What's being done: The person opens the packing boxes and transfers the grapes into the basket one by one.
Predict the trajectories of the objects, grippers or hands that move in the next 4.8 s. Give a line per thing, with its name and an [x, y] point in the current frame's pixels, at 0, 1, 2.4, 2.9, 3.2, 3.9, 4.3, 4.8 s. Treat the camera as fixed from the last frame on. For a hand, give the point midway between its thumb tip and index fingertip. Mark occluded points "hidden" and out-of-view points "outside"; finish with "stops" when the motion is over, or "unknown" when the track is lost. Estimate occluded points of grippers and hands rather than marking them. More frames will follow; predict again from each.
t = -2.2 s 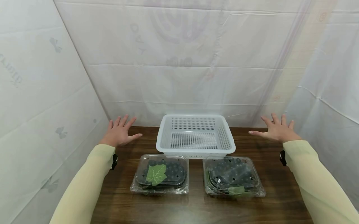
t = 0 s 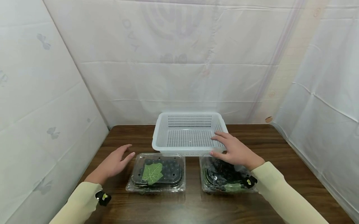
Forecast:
left hand: [128, 150] [129, 162] [129, 167] stops
right hand: [207, 146] [183, 159] [160, 181] [159, 180] [157, 181] [147, 182] [142, 183] [134, 184]

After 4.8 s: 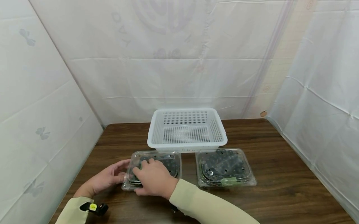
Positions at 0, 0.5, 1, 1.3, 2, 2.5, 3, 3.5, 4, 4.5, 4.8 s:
right hand: [130, 183] [128, 180] [125, 178] [125, 177] [126, 177] [125, 173] [127, 178] [127, 178] [130, 181] [133, 182] [136, 182]

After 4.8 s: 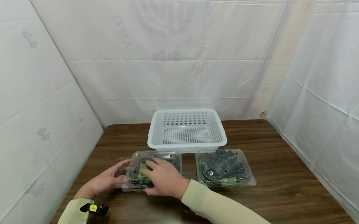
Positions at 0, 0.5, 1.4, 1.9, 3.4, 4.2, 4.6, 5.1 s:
right hand: [137, 182] [144, 182] [152, 181] [153, 180] [157, 178] [157, 180] [156, 179] [155, 176]

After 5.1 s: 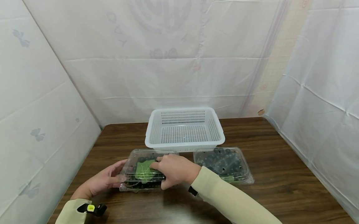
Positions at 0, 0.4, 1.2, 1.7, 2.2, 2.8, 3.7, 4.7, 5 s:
clear plastic clamshell box of dark grapes: [150, 170] [149, 170] [148, 170] [147, 170] [145, 170] [144, 171] [141, 172] stops
left hand: [122, 169] [122, 169] [121, 168] [120, 168] [118, 168] [117, 167] [117, 169] [114, 166] [113, 166]
right hand: [153, 176] [151, 175] [149, 172] [149, 171] [149, 171] [149, 169] [145, 166] [143, 158] [143, 157]

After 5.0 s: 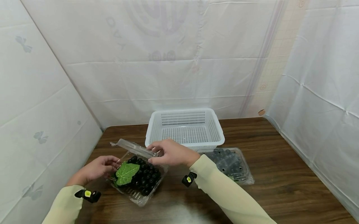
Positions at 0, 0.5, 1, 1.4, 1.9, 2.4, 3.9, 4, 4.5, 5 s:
clear plastic clamshell box of dark grapes: [139, 174] [136, 174] [135, 173] [134, 174] [133, 175] [132, 175] [128, 176] [128, 177] [124, 180] [124, 182]
left hand: [113, 167] [111, 164] [111, 160] [112, 158] [107, 156] [94, 175] [90, 179] [89, 179] [86, 178] [89, 179]
right hand: [142, 158] [142, 152] [144, 148] [147, 147] [147, 148] [146, 146] [149, 160] [149, 162] [152, 169] [152, 177]

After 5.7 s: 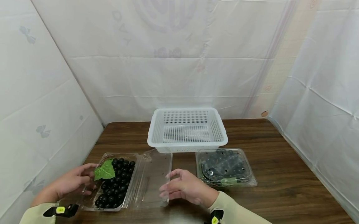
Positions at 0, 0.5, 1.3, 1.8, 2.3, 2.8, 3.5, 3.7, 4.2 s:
clear plastic clamshell box of dark grapes: [128, 180] [132, 179] [133, 178] [133, 179] [133, 179] [135, 179] [141, 179] [143, 178] [147, 178]
left hand: [90, 173] [92, 171] [92, 169] [93, 169] [94, 170] [96, 170] [102, 170] [104, 170] [109, 170]
right hand: [160, 184] [165, 184] [167, 170] [146, 175] [134, 177] [134, 179] [137, 181] [138, 182] [141, 182]

